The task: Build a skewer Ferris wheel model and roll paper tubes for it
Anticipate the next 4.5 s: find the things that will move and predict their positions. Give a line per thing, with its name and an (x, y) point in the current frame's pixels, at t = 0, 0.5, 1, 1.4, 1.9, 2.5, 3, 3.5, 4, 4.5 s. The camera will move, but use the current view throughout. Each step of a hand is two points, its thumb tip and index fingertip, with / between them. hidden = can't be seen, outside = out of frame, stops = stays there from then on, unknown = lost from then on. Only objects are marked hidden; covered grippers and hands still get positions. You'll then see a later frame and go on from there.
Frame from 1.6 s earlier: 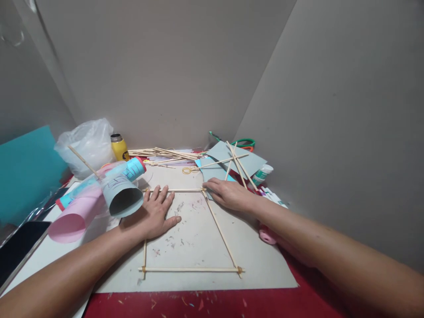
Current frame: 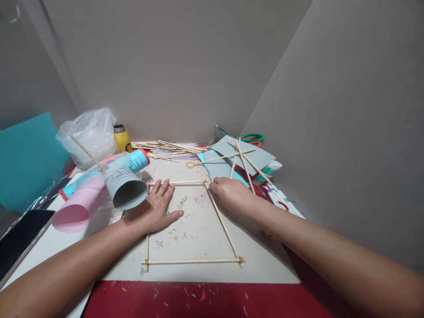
square wooden skewer frame: (185, 222) (185, 222) (185, 222) (188, 220) (186, 223) (188, 223) (193, 220) (192, 223) (191, 225) (193, 229)
left hand: (181, 212)/(174, 186) (180, 212)/(174, 186) (182, 211)/(176, 187) (187, 198)/(183, 186) (185, 183)/(185, 186) (186, 185)/(186, 187) (206, 245)/(201, 231) (180, 274)/(199, 260) (170, 278)/(185, 262) (170, 278)/(183, 266)
right hand: (215, 191)/(215, 195) (227, 186)/(224, 189) (218, 190)/(224, 199) (212, 193)/(215, 201) (213, 194)/(214, 201) (207, 184)/(206, 184) (208, 182)/(210, 188) (210, 183)/(211, 189) (210, 184)/(211, 191) (216, 189)/(218, 194)

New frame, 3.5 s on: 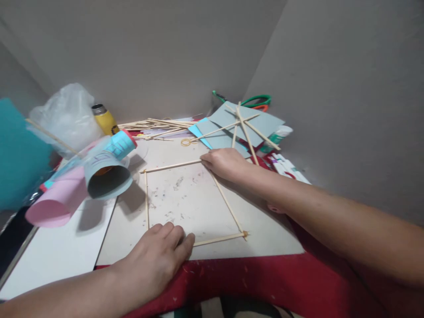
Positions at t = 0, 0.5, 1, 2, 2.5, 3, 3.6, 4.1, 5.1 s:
left hand: (175, 255)/(194, 239) (165, 259)/(180, 243) (166, 260)/(178, 247) (187, 193)/(184, 170) stops
right hand: (205, 160)/(207, 167) (204, 162)/(206, 169) (211, 166)/(214, 171) (229, 165)/(226, 160) (218, 235)/(226, 252) (233, 227)/(251, 251) (237, 208)/(248, 227) (229, 202)/(239, 219) (236, 210)/(248, 228)

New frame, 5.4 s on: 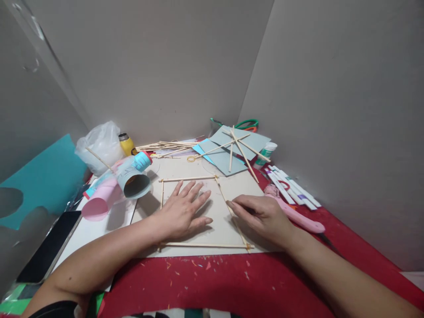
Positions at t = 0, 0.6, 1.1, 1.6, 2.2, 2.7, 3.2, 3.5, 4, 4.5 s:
left hand: (211, 221)/(210, 192) (209, 225)/(205, 194) (204, 258)/(204, 220) (198, 248)/(203, 219) (201, 258)/(203, 217) (179, 206)/(173, 184) (165, 204)/(172, 186) stops
right hand: (230, 203)/(235, 215) (211, 232)/(206, 201) (209, 226)/(204, 203) (218, 205)/(207, 195) (209, 221)/(202, 203) (211, 218)/(206, 199) stops

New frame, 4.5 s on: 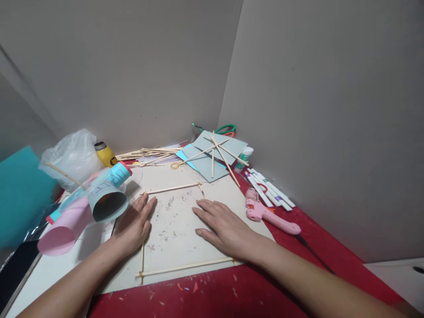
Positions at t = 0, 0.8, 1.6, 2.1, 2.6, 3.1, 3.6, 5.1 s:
crossed pair of wooden skewers: (217, 147) (215, 149) (211, 143) (204, 143) (174, 166) (165, 164) (166, 160) (171, 161)
left hand: (145, 221)/(154, 201) (148, 220)/(154, 202) (147, 220)/(153, 200) (148, 212)/(149, 193) (152, 204)/(155, 191) (150, 190)/(153, 187) (153, 184)/(154, 188) (151, 193)/(152, 195)
right hand: (198, 231)/(192, 211) (217, 159)/(222, 158) (218, 156)/(221, 159) (213, 162)/(218, 167) (186, 179)/(189, 184) (179, 176)/(184, 180) (177, 172)/(184, 176) (193, 184)/(195, 188)

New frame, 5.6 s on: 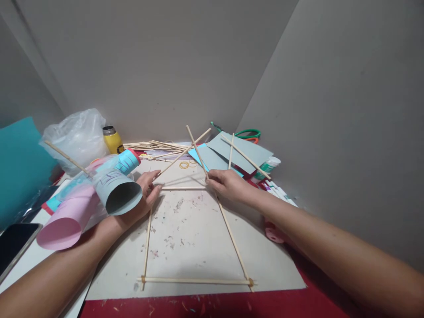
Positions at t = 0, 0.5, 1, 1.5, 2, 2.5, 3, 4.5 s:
square wooden skewer frame: (190, 233) (190, 233) (187, 233) (190, 249) (189, 249) (195, 250) (200, 256) (203, 258)
crossed pair of wooden skewers: (194, 144) (207, 139) (206, 152) stops
pink hot glue gun: (274, 234) (274, 234) (274, 234) (292, 236) (387, 225) (258, 199) (238, 210) (228, 211)
left hand: (160, 186)/(161, 172) (161, 195)/(164, 183) (164, 194)/(165, 192) (166, 196)/(164, 197) (187, 201)/(187, 203) (182, 198)/(181, 204) (184, 199)/(183, 206) (186, 199)/(183, 207)
right hand: (208, 181)/(214, 187) (210, 173)/(214, 178) (284, 213)/(281, 210) (292, 242)/(285, 232) (335, 225)/(313, 218) (242, 206)/(225, 189) (233, 218)/(244, 229) (229, 219)/(221, 210)

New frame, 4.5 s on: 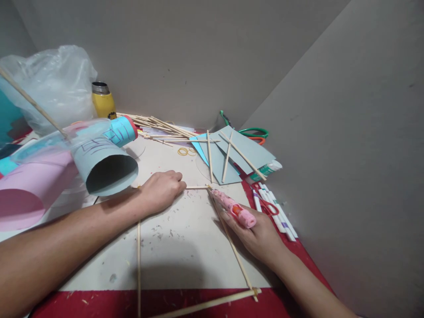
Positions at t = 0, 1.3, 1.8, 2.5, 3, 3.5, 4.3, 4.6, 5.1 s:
pink hot glue gun: (234, 208) (232, 209) (259, 208) (190, 212) (157, 207) (153, 207) (157, 208) (157, 209) (173, 214)
left hand: (180, 187)/(175, 194) (180, 188)/(175, 193) (190, 194)/(185, 192) (154, 244)/(152, 229) (144, 246)/(147, 237) stops
right hand: (223, 214)/(215, 203) (222, 215)/(215, 204) (240, 212)/(226, 193) (179, 222)/(171, 218) (154, 213)/(152, 213) (153, 213)/(147, 207) (155, 214)/(157, 219) (155, 215)/(154, 216) (172, 221)/(162, 207)

